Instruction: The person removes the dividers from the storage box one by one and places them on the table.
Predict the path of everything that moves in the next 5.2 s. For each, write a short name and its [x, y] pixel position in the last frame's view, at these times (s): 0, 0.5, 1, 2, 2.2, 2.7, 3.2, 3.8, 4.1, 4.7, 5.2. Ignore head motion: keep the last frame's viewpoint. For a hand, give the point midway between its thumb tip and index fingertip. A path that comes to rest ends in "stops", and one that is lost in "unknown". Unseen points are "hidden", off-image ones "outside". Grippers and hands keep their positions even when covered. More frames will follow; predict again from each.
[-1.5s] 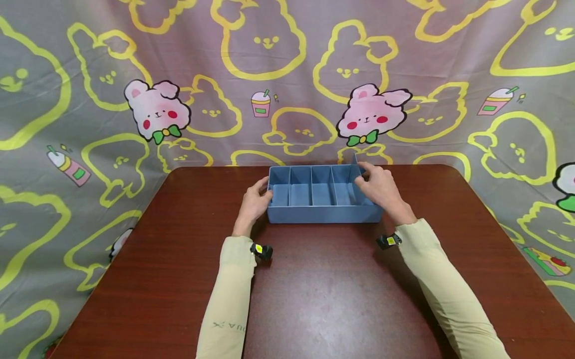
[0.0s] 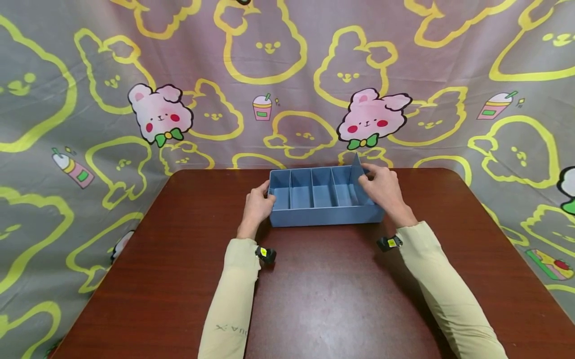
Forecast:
blue plastic divider: [359, 179] [361, 180] [359, 179] [361, 180] [361, 179] [364, 176] [355, 179] [345, 188] [338, 195] [329, 206] [325, 214]
right hand: [363, 170] [366, 170] [362, 170] [366, 170] [368, 168] [371, 163] [366, 166] [355, 177] [348, 185] [333, 197] [327, 205]

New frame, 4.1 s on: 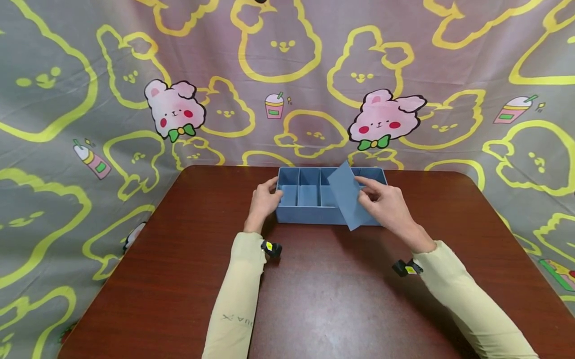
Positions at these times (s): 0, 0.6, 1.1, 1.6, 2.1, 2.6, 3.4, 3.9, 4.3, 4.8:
blue plastic divider: [349, 195] [339, 207] [335, 214] [327, 222] [322, 235] [318, 245] [317, 257] stops
right hand: [359, 186] [343, 197] [337, 205] [330, 215] [322, 224] [316, 234] [318, 243] [314, 249] [315, 253] [315, 254]

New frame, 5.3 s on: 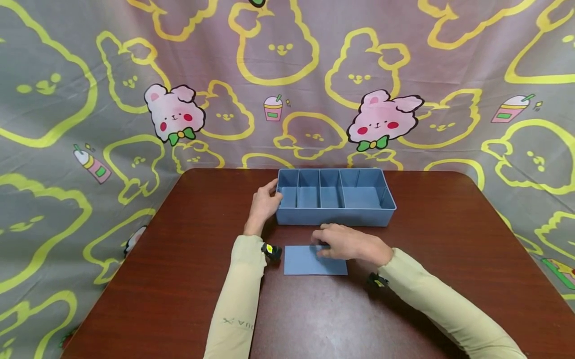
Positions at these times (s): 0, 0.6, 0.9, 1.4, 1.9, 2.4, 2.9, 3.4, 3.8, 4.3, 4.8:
right hand: [317, 252] [318, 223] [321, 214] [332, 202] [336, 192] stops

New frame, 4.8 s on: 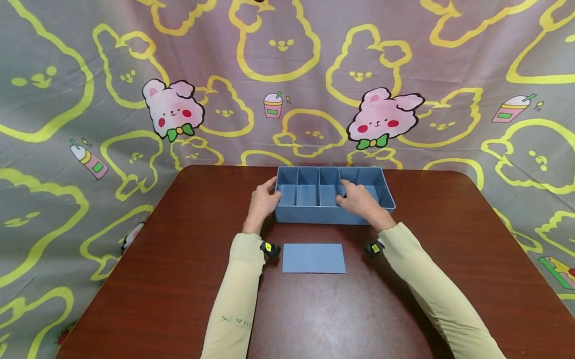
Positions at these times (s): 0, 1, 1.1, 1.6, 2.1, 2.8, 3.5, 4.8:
blue plastic divider: [341, 186] [342, 184] [342, 184] [343, 182] [344, 179] [344, 176] [341, 173] [351, 171]
right hand: [339, 188] [342, 186] [342, 186] [343, 184] [344, 180] [345, 175] [345, 172] [364, 166]

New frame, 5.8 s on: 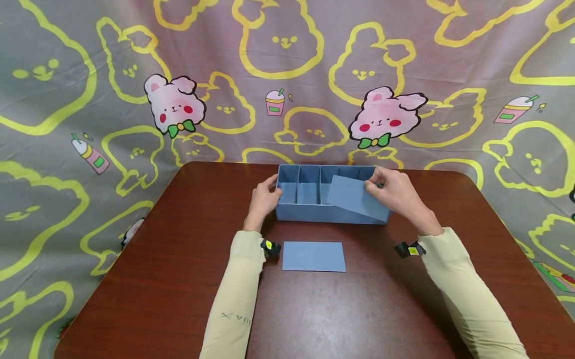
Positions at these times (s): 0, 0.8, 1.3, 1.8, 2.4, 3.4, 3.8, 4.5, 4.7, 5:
blue plastic divider: [358, 198] [365, 203] [370, 217] [375, 231] [380, 241] [386, 254] [389, 257] stops
right hand: [370, 186] [376, 190] [375, 203] [376, 216] [378, 227] [382, 240] [385, 243] [388, 250] stops

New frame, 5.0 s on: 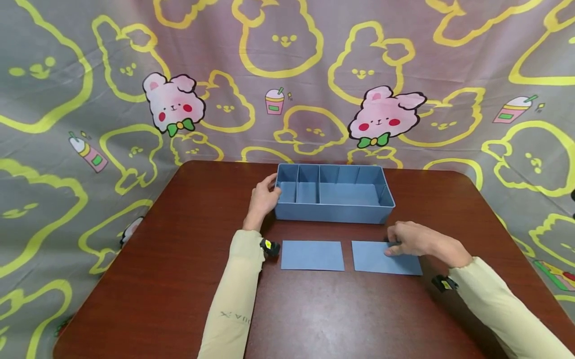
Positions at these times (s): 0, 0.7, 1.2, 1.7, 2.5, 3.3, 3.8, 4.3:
right hand: [388, 252] [387, 237] [378, 215] [366, 203] [341, 189] [327, 181] [322, 179] [320, 179]

